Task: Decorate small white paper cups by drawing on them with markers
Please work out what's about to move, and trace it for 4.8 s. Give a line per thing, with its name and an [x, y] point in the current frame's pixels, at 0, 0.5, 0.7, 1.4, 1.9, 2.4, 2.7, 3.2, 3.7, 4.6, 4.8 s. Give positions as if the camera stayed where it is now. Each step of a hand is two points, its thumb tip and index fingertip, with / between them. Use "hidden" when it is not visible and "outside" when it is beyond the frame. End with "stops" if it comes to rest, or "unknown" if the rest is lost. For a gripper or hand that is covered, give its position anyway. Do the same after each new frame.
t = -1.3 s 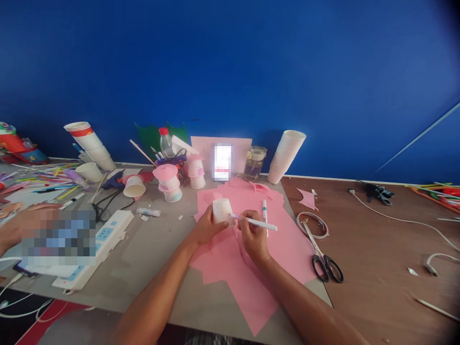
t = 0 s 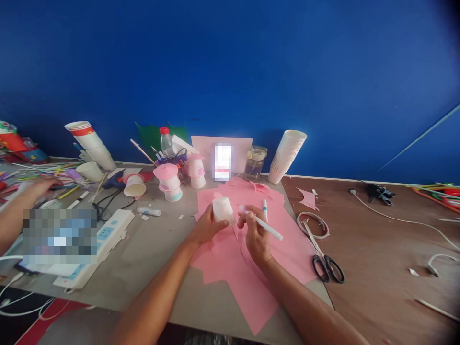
uncapped white marker: [263, 224] [250, 223] [246, 223] [242, 226] [241, 226] [238, 228] [243, 225] [249, 239] [250, 236] [246, 237] [246, 239]
left hand: [230, 221]/[224, 206] [230, 221]/[225, 205] [230, 221]/[225, 204] [234, 230]/[216, 197] [227, 221]/[215, 198] [223, 221]/[214, 197] [225, 221]/[215, 199] [221, 219]/[216, 204] stops
right hand: [249, 213]/[244, 211] [242, 214]/[243, 208] [238, 216]/[239, 209] [234, 217]/[235, 211] [231, 221]/[233, 211] [225, 227]/[231, 210] [231, 222]/[237, 207] [238, 230]/[228, 222] [235, 226]/[230, 223] stops

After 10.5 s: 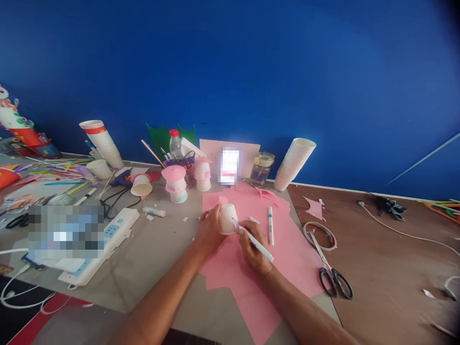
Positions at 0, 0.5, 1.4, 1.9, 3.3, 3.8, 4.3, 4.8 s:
uncapped white marker: [255, 242] [254, 242] [257, 242] [257, 241] [256, 241] [257, 242] [265, 235] [253, 232]
right hand: [241, 229]/[239, 227] [242, 229]/[239, 227] [243, 230]/[239, 229] [242, 230]/[238, 230] [242, 229]/[239, 229] [242, 230]/[239, 230] [256, 219]/[253, 211] [242, 224]/[245, 212]

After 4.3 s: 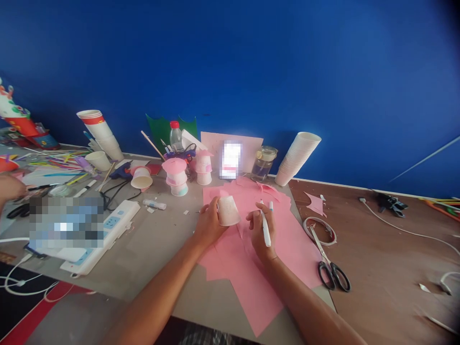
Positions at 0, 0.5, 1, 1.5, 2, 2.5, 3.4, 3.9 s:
small white paper cup: [228, 211] [231, 212] [240, 210] [231, 212] [230, 213] [232, 214] [239, 217] [244, 214]
uncapped white marker: [265, 228] [254, 225] [252, 226] [247, 229] [254, 226] [258, 225] [251, 226] [255, 224]
left hand: [228, 219]/[223, 199] [233, 222]/[222, 197] [238, 230]/[223, 193] [233, 224]/[224, 197] [235, 222]/[224, 198] [236, 224]/[227, 199] [237, 231]/[231, 200] [225, 213]/[222, 220]
right hand: [257, 213]/[254, 205] [242, 217]/[245, 206] [239, 218]/[250, 204] [234, 222]/[244, 206] [245, 218]/[250, 205] [248, 216]/[252, 205] [238, 220]/[247, 205] [243, 216]/[254, 203]

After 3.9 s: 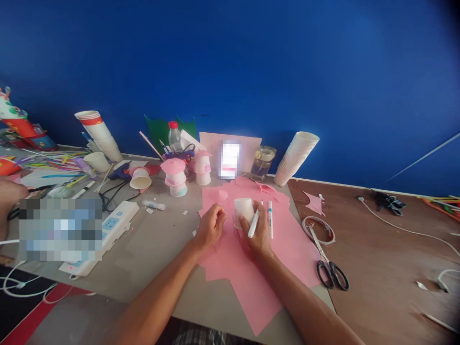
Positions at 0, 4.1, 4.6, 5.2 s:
left hand: [224, 213]/[222, 220] [238, 237]/[241, 240] [224, 200]/[224, 201] [224, 208]/[224, 215]

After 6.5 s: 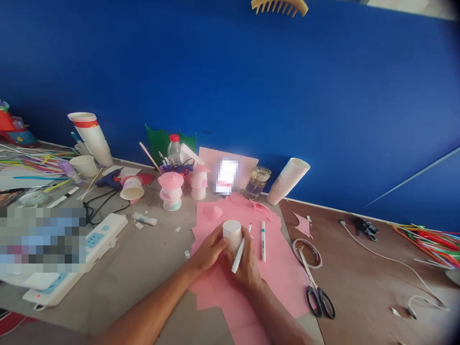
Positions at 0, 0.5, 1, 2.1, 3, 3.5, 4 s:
small white paper cup: [232, 236] [225, 232] [227, 232] [228, 228] stops
uncapped white marker: [239, 255] [251, 252] [244, 252] [247, 246] [245, 246] [245, 247] [242, 252]
left hand: [232, 237]/[238, 229] [222, 226]/[225, 217] [223, 228]/[229, 220] [232, 241]/[217, 212] [232, 241]/[218, 212] [229, 237]/[218, 212] [240, 245]/[235, 223]
right hand: [226, 249]/[242, 227] [240, 244]/[249, 225] [232, 246]/[241, 227] [239, 236]/[241, 226] [239, 236]/[240, 227] [238, 237]/[241, 226] [236, 240]/[237, 229]

